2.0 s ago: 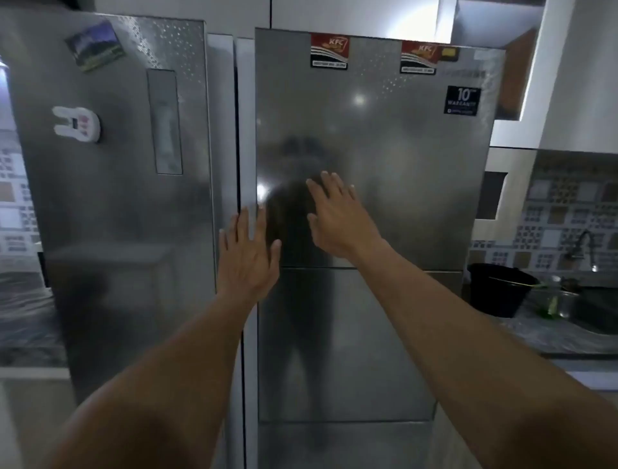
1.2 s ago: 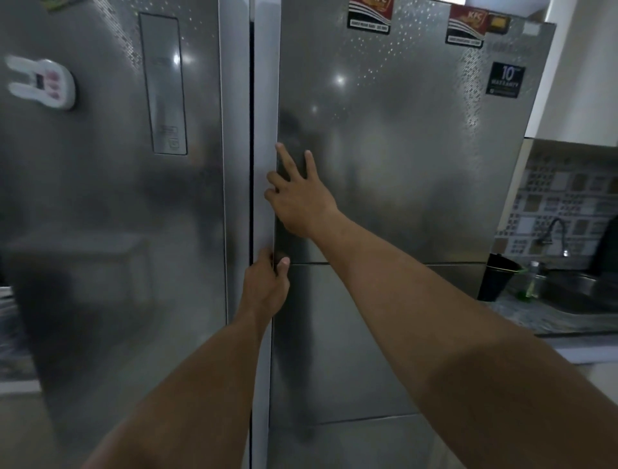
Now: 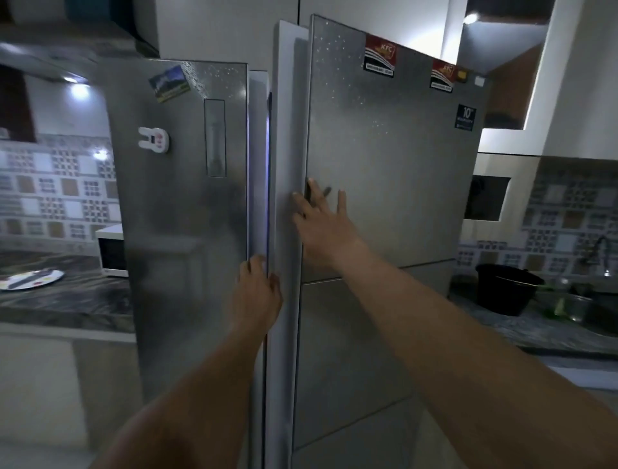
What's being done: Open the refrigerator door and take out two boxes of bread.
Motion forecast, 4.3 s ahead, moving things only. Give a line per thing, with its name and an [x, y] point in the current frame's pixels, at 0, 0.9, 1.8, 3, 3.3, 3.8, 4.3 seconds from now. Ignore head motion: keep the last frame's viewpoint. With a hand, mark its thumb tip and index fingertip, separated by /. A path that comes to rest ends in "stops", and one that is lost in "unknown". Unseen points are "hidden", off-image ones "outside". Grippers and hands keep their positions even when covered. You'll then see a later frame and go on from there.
stainless steel refrigerator door with stickers: [372, 251] [405, 321] [538, 334] [554, 305] [564, 302] [574, 302] [588, 317]
left hand: [275, 271]/[264, 261] [330, 299]/[313, 261] [503, 315]/[489, 279] [602, 317]/[581, 272] outside/[595, 271] [613, 320]/[596, 273] [611, 311]/[594, 269]
right hand: [309, 241]/[298, 213] [422, 286]/[437, 205] [586, 337]/[609, 306] outside outside outside outside

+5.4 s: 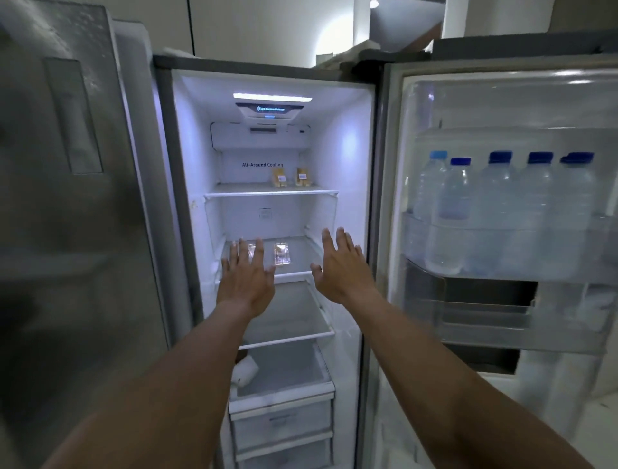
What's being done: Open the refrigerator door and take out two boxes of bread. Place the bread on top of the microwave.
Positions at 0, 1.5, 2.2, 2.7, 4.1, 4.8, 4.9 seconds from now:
clear plastic box of bread: [251, 252] [257, 250] [255, 248] [253, 240] outside outside outside
clear plastic box of bread: [281, 253] [283, 248] [290, 246] [296, 237] [86, 391] outside outside
left hand: [271, 261]/[257, 235] [269, 257]/[247, 241] [270, 257]/[244, 240] [269, 251]/[241, 229] outside unknown
right hand: [313, 262]/[327, 225] [277, 255]/[295, 244] [280, 258]/[301, 248] [286, 251]/[307, 240] outside/[139, 372] outside outside

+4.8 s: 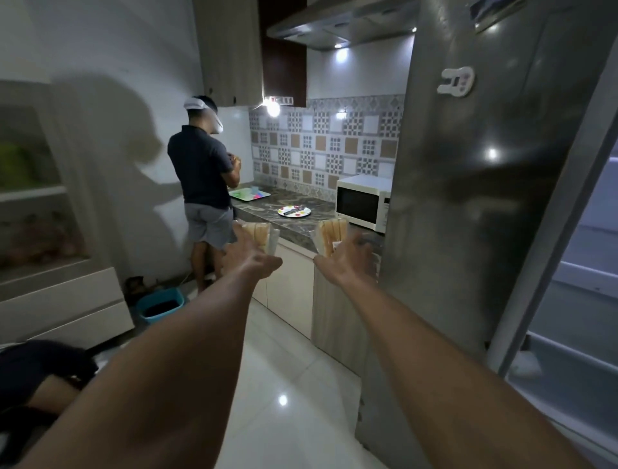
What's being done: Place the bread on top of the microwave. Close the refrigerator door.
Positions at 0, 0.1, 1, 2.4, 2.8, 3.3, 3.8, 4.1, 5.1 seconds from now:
clear plastic box of bread: [258, 239] [257, 234] [271, 188] [355, 167] [361, 170] [362, 168] [353, 164] [346, 162] hidden
clear plastic box of bread: [330, 237] [323, 232] [309, 186] [373, 169] [376, 172] [377, 170] [368, 168] hidden hidden
left hand: [279, 264]/[238, 222] [277, 256]/[233, 218] [285, 194]/[260, 181] [360, 176]/[353, 169] [366, 179]/[360, 173] [370, 176]/[360, 169] [369, 160]/[368, 153] [371, 156]/[375, 149] [351, 170]/[366, 158]
right hand: [317, 260]/[356, 236] [312, 253]/[346, 231] [299, 196]/[319, 187] [366, 176]/[381, 175] [370, 179]/[384, 178] [372, 175]/[388, 175] [377, 167]/[388, 166] [377, 165]/[391, 158] [342, 186]/[350, 176]

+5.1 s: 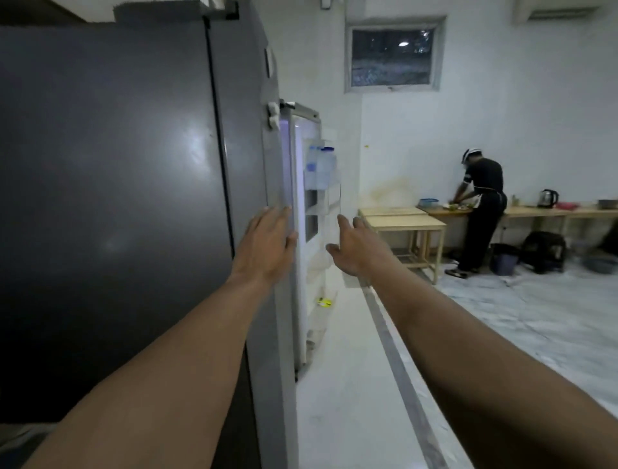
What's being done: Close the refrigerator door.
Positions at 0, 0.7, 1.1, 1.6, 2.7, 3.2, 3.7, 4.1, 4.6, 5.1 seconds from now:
stainless steel refrigerator door with stickers: [311, 237] [311, 237] [311, 237] [311, 237] [295, 190] [299, 193] [314, 195] [330, 193] [352, 191] [358, 194]
left hand: [291, 231]/[283, 206] [355, 206]/[346, 194] [347, 194]/[340, 185] [350, 185]/[345, 178] [342, 176]/[335, 174] [339, 175]/[334, 171] [349, 175]/[342, 170] [361, 175]/[352, 169] [380, 176]/[369, 173] [377, 177]/[368, 173]
right hand: [330, 243]/[342, 218] [382, 213]/[388, 198] [369, 197]/[375, 183] [369, 189]/[373, 180] [346, 173]/[342, 164] [348, 177]/[341, 167] [356, 178]/[350, 169] [369, 177]/[362, 169] [384, 164]/[381, 153] [386, 164]/[376, 157]

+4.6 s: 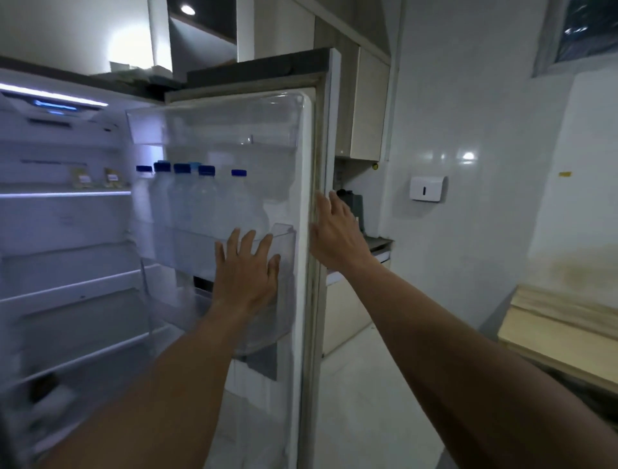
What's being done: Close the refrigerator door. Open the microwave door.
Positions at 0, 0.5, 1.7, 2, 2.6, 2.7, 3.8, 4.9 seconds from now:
stainless steel refrigerator door with stickers: [246, 271] [227, 286] [131, 260] [111, 246] [101, 225] [102, 224] [62, 229] hidden
left hand: [274, 258]/[265, 242] [189, 265]/[175, 244] [66, 234]/[17, 186] [39, 246]/[16, 194] [35, 229]/[13, 195] [36, 230]/[14, 198] outside unknown
right hand: [313, 225]/[321, 191] [262, 228]/[278, 200] [92, 244]/[102, 200] [86, 244]/[92, 204] [82, 232]/[88, 193] [82, 235]/[86, 195] outside unknown

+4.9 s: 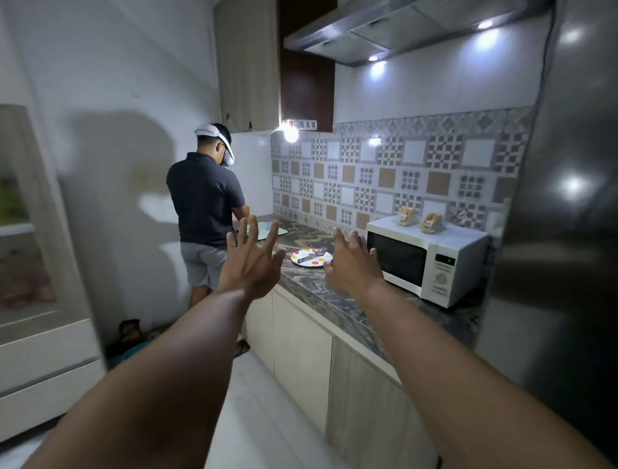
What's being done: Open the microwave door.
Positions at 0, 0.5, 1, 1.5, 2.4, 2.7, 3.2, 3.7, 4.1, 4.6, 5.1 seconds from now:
white microwave door with dark window: [397, 259] [397, 259] [397, 259] [397, 259] [391, 250] [391, 250] [390, 250] [389, 250] [388, 246] [383, 251] [370, 257]
left hand: [282, 246]/[275, 216] [317, 208]/[314, 188] [365, 213]/[367, 199] [408, 241]/[411, 239] [431, 261]/[420, 262] [430, 261]/[419, 263] [430, 261]/[419, 264] [419, 261]/[411, 265] [419, 236]/[420, 232] [406, 235]/[407, 241] [381, 239]/[379, 237]
right hand: [328, 262]/[339, 227] [343, 221]/[357, 200] [388, 224]/[402, 209] [424, 243]/[437, 232] [443, 245]/[447, 239] [443, 246]/[447, 239] [443, 247]/[447, 241] [450, 254]/[447, 237] [444, 253]/[446, 242] [433, 246]/[439, 243] [407, 243]/[415, 233]

